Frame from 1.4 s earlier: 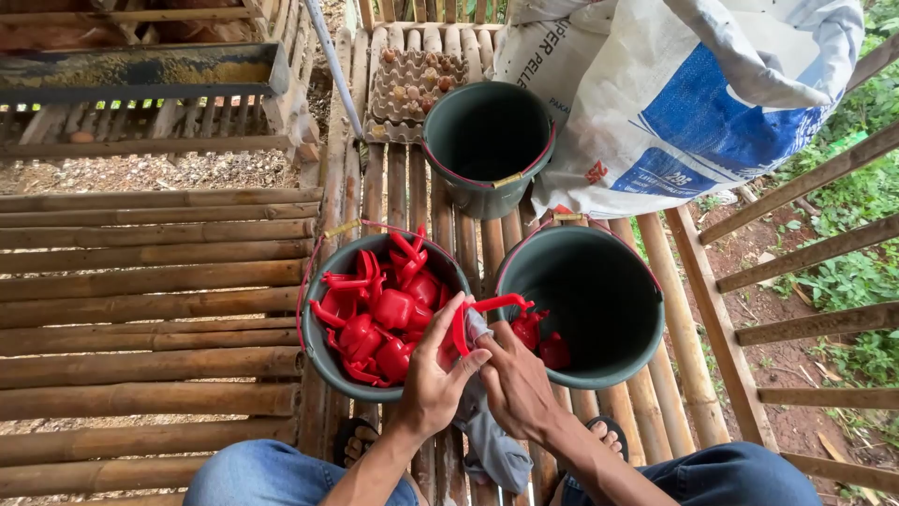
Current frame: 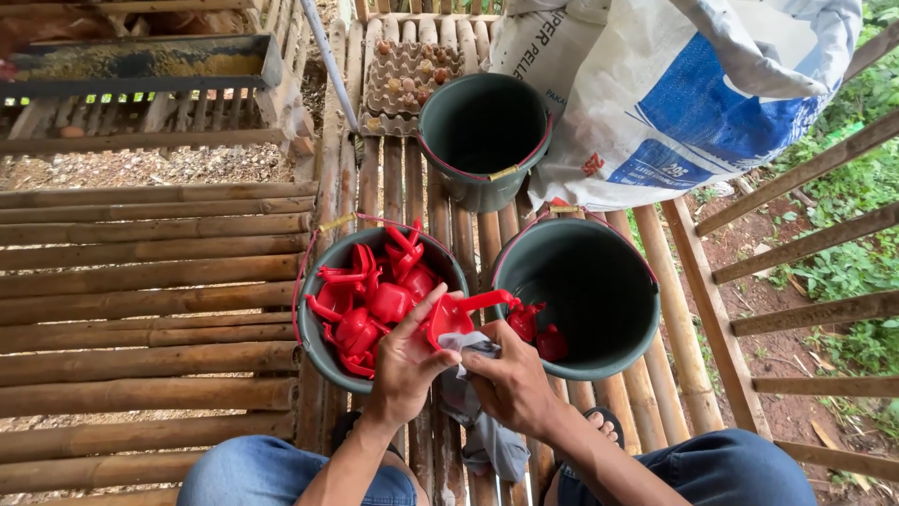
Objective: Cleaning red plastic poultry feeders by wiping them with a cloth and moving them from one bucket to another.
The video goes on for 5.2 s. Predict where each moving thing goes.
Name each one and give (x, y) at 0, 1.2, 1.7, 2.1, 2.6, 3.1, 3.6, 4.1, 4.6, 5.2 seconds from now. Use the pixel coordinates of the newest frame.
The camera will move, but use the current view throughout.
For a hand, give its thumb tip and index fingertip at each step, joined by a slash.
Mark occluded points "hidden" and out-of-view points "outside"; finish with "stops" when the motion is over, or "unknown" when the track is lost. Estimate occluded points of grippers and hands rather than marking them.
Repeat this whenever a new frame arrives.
red plastic poultry feeder cup: (449, 319) (478, 345) (478, 353) (482, 347) (486, 357) (453, 339) (443, 341) (438, 332) (443, 322) (439, 322)
grey cloth: (485, 422) (492, 418) (494, 422) (494, 425) (498, 423) (484, 415) (477, 409) (476, 406) (471, 409) (468, 412)
left hand: (452, 356)/(440, 286) (480, 364)/(472, 307) (483, 371)/(482, 323) (499, 377)/(479, 313) (512, 379)/(482, 318) (477, 365)/(456, 294) (422, 322)/(452, 295) (414, 321)/(439, 289) stops
right hand: (477, 361)/(449, 354) (506, 321)/(503, 331) (489, 332)/(485, 340) (499, 325)/(510, 344) (519, 314)/(508, 305) (479, 352)/(460, 321) (477, 362)/(446, 326) (463, 370)/(465, 359) (476, 383)/(469, 373) (474, 380)/(464, 363)

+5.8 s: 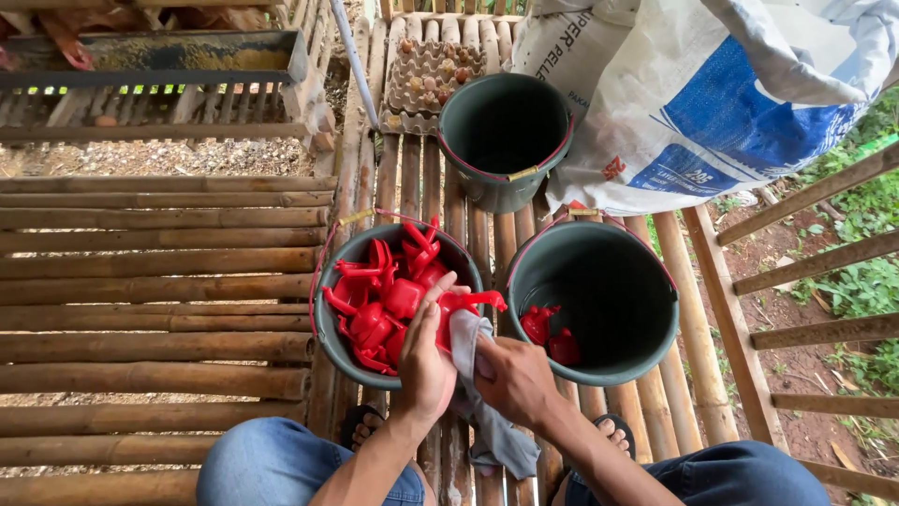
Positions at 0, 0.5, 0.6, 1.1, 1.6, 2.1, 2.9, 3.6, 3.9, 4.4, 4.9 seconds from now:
red plastic poultry feeder cup: (449, 313) (470, 321) (473, 326) (484, 350) (480, 324) (474, 333) (472, 326) (474, 321) (474, 339) (475, 343) (470, 331)
grey cloth: (486, 408) (488, 388) (490, 389) (505, 393) (505, 385) (501, 388) (494, 403) (495, 395) (501, 403) stops
left hand: (429, 305)/(452, 275) (455, 315)/(479, 313) (462, 321)/(481, 315) (492, 358)/(511, 329) (469, 336)/(462, 308) (477, 339)/(471, 311) (469, 334)/(467, 303) (475, 334)/(459, 307) (488, 359)/(483, 338) (492, 359)/(478, 354) (487, 343)/(481, 333)
right hand: (487, 371)/(481, 358) (486, 349)/(485, 348) (494, 343)/(485, 345) (499, 344)/(506, 361) (510, 351)/(505, 347) (497, 347)/(487, 337) (490, 350)/(506, 365) (498, 332)/(489, 342) (503, 347)/(495, 356) (516, 344)/(510, 360) (503, 347)/(500, 341)

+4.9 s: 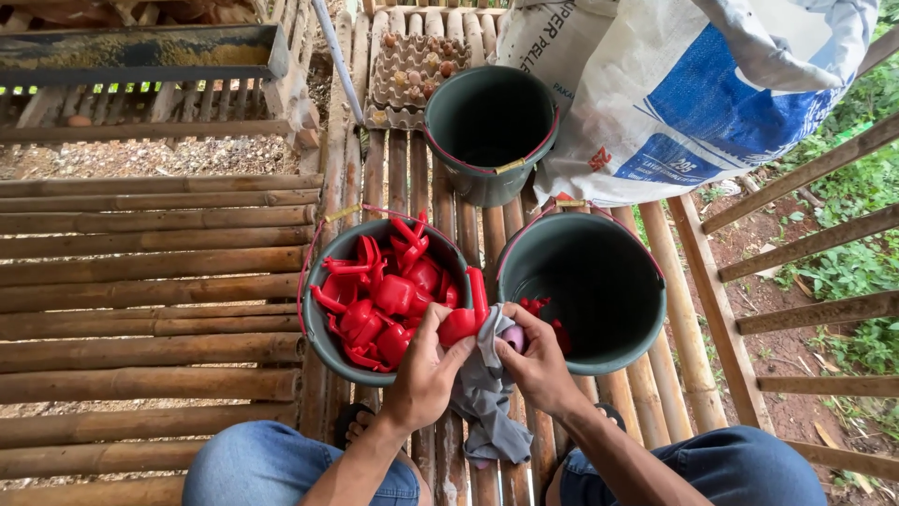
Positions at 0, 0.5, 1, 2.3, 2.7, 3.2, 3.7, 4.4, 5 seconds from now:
red plastic poultry feeder cup: (458, 325) (464, 321) (464, 324) (472, 328) (466, 335) (475, 351) (475, 350) (443, 326) (419, 330)
grey cloth: (487, 395) (491, 389) (498, 385) (495, 392) (500, 389) (496, 403) (494, 395) (485, 393) (483, 413)
left hand: (474, 336)/(469, 327) (463, 329)/(464, 329) (442, 320)/(453, 329) (460, 332)/(468, 323) (479, 353)/(473, 345) (491, 375)/(484, 370) (465, 361)/(468, 375) (439, 333)/(440, 330) (390, 336)/(445, 305)
right hand: (490, 339)/(487, 334) (483, 336)/(488, 329) (499, 333)/(478, 338) (515, 315)/(508, 339) (494, 332)/(504, 333) (494, 339)/(497, 345) (508, 323)/(506, 337) (501, 353)/(486, 352) (464, 402)/(454, 394)

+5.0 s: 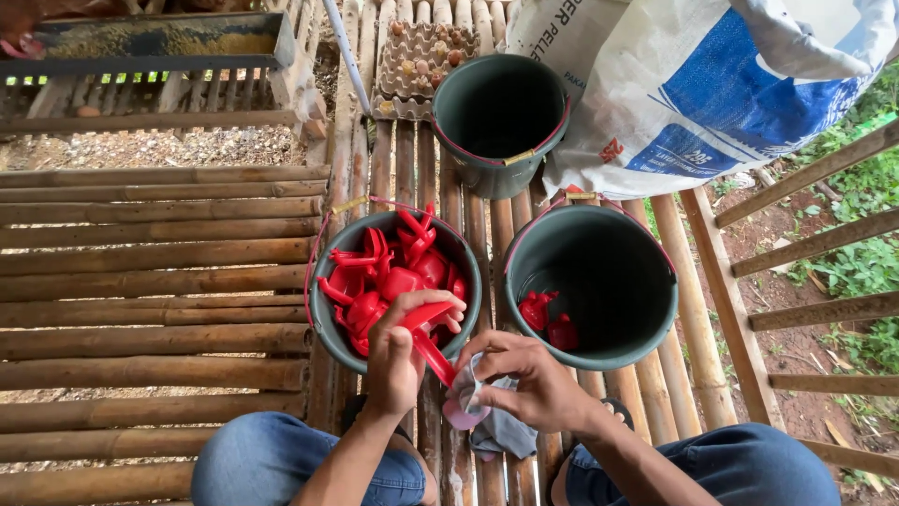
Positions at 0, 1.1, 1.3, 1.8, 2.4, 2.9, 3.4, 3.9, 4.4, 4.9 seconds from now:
red plastic poultry feeder cup: (424, 326) (434, 352) (433, 347) (442, 328) (466, 366) (449, 337) (446, 331) (452, 329) (451, 327) (456, 320)
grey cloth: (489, 410) (471, 415) (460, 395) (494, 388) (499, 408) (491, 405) (493, 401) (495, 413) (493, 415) (491, 406)
left hand: (395, 332)/(451, 301) (419, 315)/(467, 337) (411, 309)/(462, 331) (424, 289)/(463, 297) (458, 306)/(475, 356) (427, 302)/(449, 343) (421, 301)/(453, 337) (421, 296)/(451, 338) (416, 299)/(468, 306) (421, 300)/(471, 288)
right hand: (469, 399)/(460, 391) (454, 383)/(446, 375) (452, 399)/(436, 391) (504, 341)/(487, 341) (480, 333)/(483, 337) (485, 348)/(476, 348) (481, 343)/(471, 341) (475, 362)/(452, 353) (484, 354)/(460, 347) (477, 343)/(469, 329)

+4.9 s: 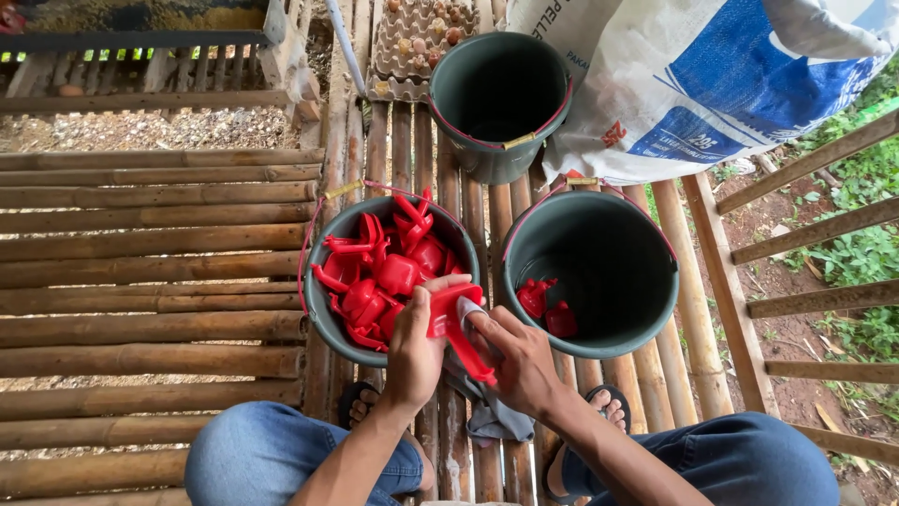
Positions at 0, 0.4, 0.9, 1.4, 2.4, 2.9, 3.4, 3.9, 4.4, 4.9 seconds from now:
red plastic poultry feeder cup: (451, 311) (431, 301) (440, 312) (455, 316) (458, 319) (464, 325) (467, 330) (482, 304) (491, 326) (503, 329)
grey cloth: (487, 398) (484, 388) (483, 408) (485, 417) (481, 392) (505, 378) (498, 391) (497, 373) (504, 382) (518, 388)
left hand: (415, 291)/(467, 277) (401, 278)/(433, 257) (420, 295)/(454, 273) (430, 299)/(462, 301) (461, 315)/(464, 293) (504, 341)/(460, 280) (495, 352)/(490, 282) (484, 326)/(484, 311) (491, 344)/(498, 329) (487, 345)/(506, 344)
right hand: (473, 334)/(465, 319) (491, 334)/(480, 326) (461, 359)/(447, 316) (458, 371)/(431, 345) (485, 353)/(470, 323) (529, 311)/(520, 313) (492, 332)/(475, 293) (515, 318)/(505, 281) (526, 308)/(528, 338) (520, 333)/(517, 337)

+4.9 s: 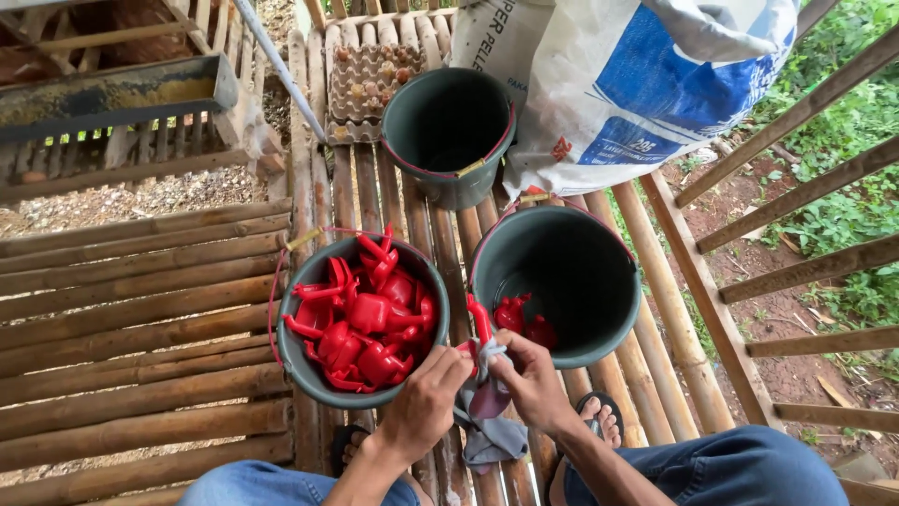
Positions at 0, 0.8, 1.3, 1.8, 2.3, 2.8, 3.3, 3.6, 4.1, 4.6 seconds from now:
red plastic poultry feeder cup: (469, 353) (468, 354) (457, 344) (450, 349) (463, 347) (456, 347) (465, 340) (462, 343) (453, 352) (455, 350)
grey cloth: (489, 410) (495, 406) (489, 397) (486, 398) (485, 400) (481, 408) (491, 382) (488, 386) (481, 405) (480, 408)
left hand: (456, 371)/(474, 367) (467, 370)/(468, 367) (458, 359)/(458, 356) (457, 363)/(452, 343) (475, 364)/(473, 336) (464, 360)/(464, 327) (459, 359)/(451, 323) (458, 358)/(452, 317) (467, 368)/(462, 336) (462, 374)/(457, 337)
right hand: (485, 355)/(483, 360) (499, 339)/(496, 358) (500, 341)/(482, 340) (489, 348)/(473, 352) (501, 339)/(505, 369) (471, 362)/(472, 363) (535, 330)/(523, 337) (508, 332)/(486, 319) (488, 350)/(494, 372) (473, 360)/(493, 374)

